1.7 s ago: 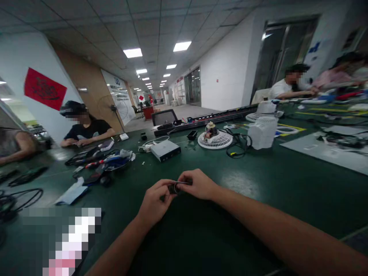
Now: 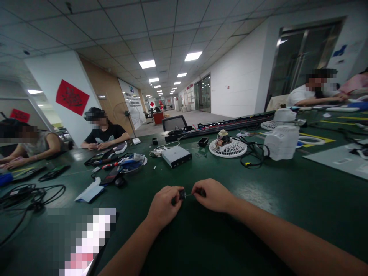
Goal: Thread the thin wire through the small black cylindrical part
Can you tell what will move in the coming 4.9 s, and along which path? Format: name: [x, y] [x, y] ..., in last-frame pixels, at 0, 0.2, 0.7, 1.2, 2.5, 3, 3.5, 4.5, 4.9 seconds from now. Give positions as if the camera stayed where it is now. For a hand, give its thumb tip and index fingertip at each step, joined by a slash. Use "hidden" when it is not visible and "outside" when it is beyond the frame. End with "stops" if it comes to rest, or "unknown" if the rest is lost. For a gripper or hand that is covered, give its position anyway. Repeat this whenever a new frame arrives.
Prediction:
thin metal wire tool with dark handle: [194, 194] [194, 190] [194, 196] [200, 179] [193, 188] [194, 186] [193, 194] [194, 187] [194, 189]
left hand: [178, 201]/[177, 204] [179, 202]/[178, 205] [180, 202]/[178, 206] [178, 198]/[177, 202] [186, 204]/[181, 207] [178, 195]/[174, 197] [180, 201]/[179, 202] [183, 205]/[182, 203] [184, 205]/[181, 205]
right hand: [197, 195]/[193, 196] [197, 192]/[193, 192] [196, 196]/[192, 197] [196, 188]/[200, 186] [188, 198]/[189, 196] [196, 188]/[193, 187] [196, 197]/[192, 197] [190, 201]/[192, 198] [191, 197]/[191, 196]

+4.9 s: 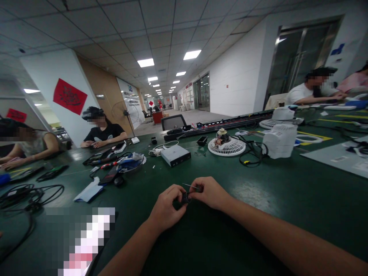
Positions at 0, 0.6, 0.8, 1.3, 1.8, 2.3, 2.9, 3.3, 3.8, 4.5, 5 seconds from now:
small black cylindrical part: [182, 199] [181, 195] [180, 195] [180, 195] [181, 197] [179, 194] [178, 191] [181, 198] [181, 197] [177, 190] [180, 196]
small round end cap: hidden hidden hidden hidden [190, 196] [192, 196] [189, 196] [186, 197] [186, 194] [182, 189] [186, 195]
left hand: [184, 203]/[180, 204] [182, 200]/[178, 199] [180, 199]/[177, 198] [180, 201]/[177, 199] [181, 202]/[178, 201] [178, 199]/[176, 196] [179, 196]/[175, 195] [183, 203]/[179, 203] [183, 201]/[178, 203] [177, 194]/[173, 197] [180, 200]/[177, 201]
right hand: [190, 196]/[190, 194] [187, 193]/[185, 189] [194, 188]/[191, 185] [197, 196]/[196, 196] [195, 195]/[194, 195] [194, 187]/[194, 190] [191, 192]/[191, 191] [189, 198]/[190, 190] [189, 195]/[190, 192] [195, 186]/[191, 185] [196, 193]/[193, 193]

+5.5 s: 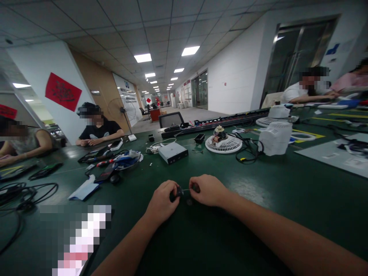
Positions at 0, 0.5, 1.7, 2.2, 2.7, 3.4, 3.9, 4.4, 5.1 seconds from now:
small black cylindrical part: [177, 192] [172, 191] [179, 192] [180, 195] [176, 191] [175, 190] [170, 188] [177, 193] [170, 191]
thin metal wire tool with dark handle: [191, 189] [191, 185] [192, 179] [190, 183] [190, 186] [196, 180] [192, 180] [192, 181] [185, 188]
small round end cap: [189, 202] [189, 202] [184, 189] [185, 194] [181, 190] [193, 194] hidden hidden hidden
left hand: [175, 197]/[174, 197] [171, 195]/[171, 194] [179, 197]/[173, 199] [181, 200]/[176, 203] [175, 195]/[171, 197] [173, 196]/[173, 197] [173, 192]/[171, 183] [181, 197]/[185, 187] [167, 197]/[174, 188]
right hand: [192, 190]/[192, 190] [188, 192]/[191, 192] [187, 190]/[183, 188] [185, 193]/[186, 190] [193, 187]/[190, 187] [193, 187]/[197, 187] [188, 190]/[186, 186] [190, 187]/[185, 189] [185, 192]/[184, 191]

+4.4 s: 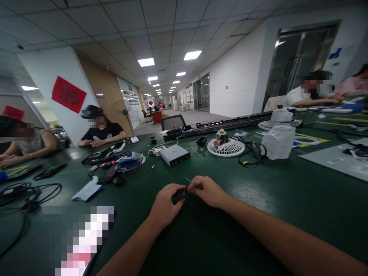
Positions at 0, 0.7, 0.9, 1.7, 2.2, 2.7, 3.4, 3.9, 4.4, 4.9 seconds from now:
small black cylindrical part: [179, 195] [172, 193] [177, 195] [180, 197] [178, 197] [178, 194] [179, 196] [179, 193] [177, 193] [181, 194]
thin metal wire tool with dark handle: [194, 183] [187, 190] [191, 189] [191, 187] [191, 188] [190, 188] [192, 191] [193, 186] [191, 186] [194, 180]
small round end cap: hidden hidden [186, 194] [186, 196] [184, 196] [184, 193] [184, 196] [189, 202] [188, 197] [186, 191]
left hand: [183, 199]/[187, 189] [169, 199]/[176, 190] [176, 202]/[184, 192] [183, 203]/[186, 189] [181, 204]/[186, 192] [182, 199]/[186, 190] [179, 201]/[185, 193] [178, 199]/[182, 188] [177, 199]/[181, 188] [184, 201]/[187, 189]
right hand: [192, 189]/[187, 191] [187, 194]/[186, 193] [188, 195]/[188, 195] [189, 195]/[187, 194] [188, 195]/[188, 192] [186, 191]/[185, 190] [194, 193]/[190, 193] [194, 193]/[195, 193] [191, 190]/[186, 188] [188, 190]/[187, 189]

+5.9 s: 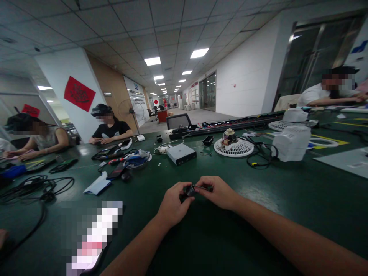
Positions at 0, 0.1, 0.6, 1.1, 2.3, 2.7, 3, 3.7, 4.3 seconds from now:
small black cylindrical part: [187, 192] [188, 192] [182, 189] [184, 193] [186, 194] [181, 191] [180, 191] [188, 200] [189, 199]
thin metal wire tool with dark handle: [201, 188] [200, 188] [197, 190] [197, 187] [201, 192] [204, 182] [197, 202] [199, 188] [199, 188]
small round end cap: [192, 189] [192, 191] [187, 189] [190, 193] [194, 194] [201, 214] [195, 210] [195, 199] [194, 198]
left hand: [191, 200]/[193, 185] [192, 200]/[194, 186] [183, 194]/[186, 185] [184, 197]/[186, 187] [187, 199]/[191, 192] [184, 195]/[185, 187] [181, 195]/[183, 184] [193, 204]/[194, 196] [191, 203]/[192, 198]
right hand: [195, 191]/[194, 193] [195, 191]/[194, 192] [193, 196]/[191, 191] [199, 187]/[198, 188] [201, 196]/[199, 196] [200, 194]/[203, 194] [198, 215]/[196, 209] [195, 197]/[196, 194] [195, 204]/[196, 196]

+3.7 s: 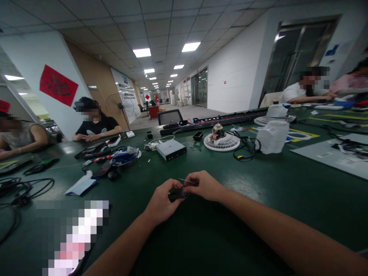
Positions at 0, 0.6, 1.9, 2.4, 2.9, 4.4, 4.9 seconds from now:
small black cylindrical part: [177, 194] [178, 193] [177, 190] [176, 193] [177, 190] [174, 188] [168, 183]
small round end cap: [184, 192] [183, 192] [182, 188] [182, 192] [181, 190] [179, 188] [173, 183]
left hand: [182, 198]/[182, 190] [180, 197]/[181, 192] [177, 194]/[180, 191] [179, 196]/[179, 193] [179, 196]/[177, 195] [173, 192]/[173, 191] [170, 187]/[169, 180]
right hand: [184, 191]/[185, 188] [184, 197]/[185, 190] [186, 189]/[186, 190] [183, 192]/[185, 189] [182, 192]/[184, 188] [189, 189]/[185, 189] [188, 182]/[184, 182]

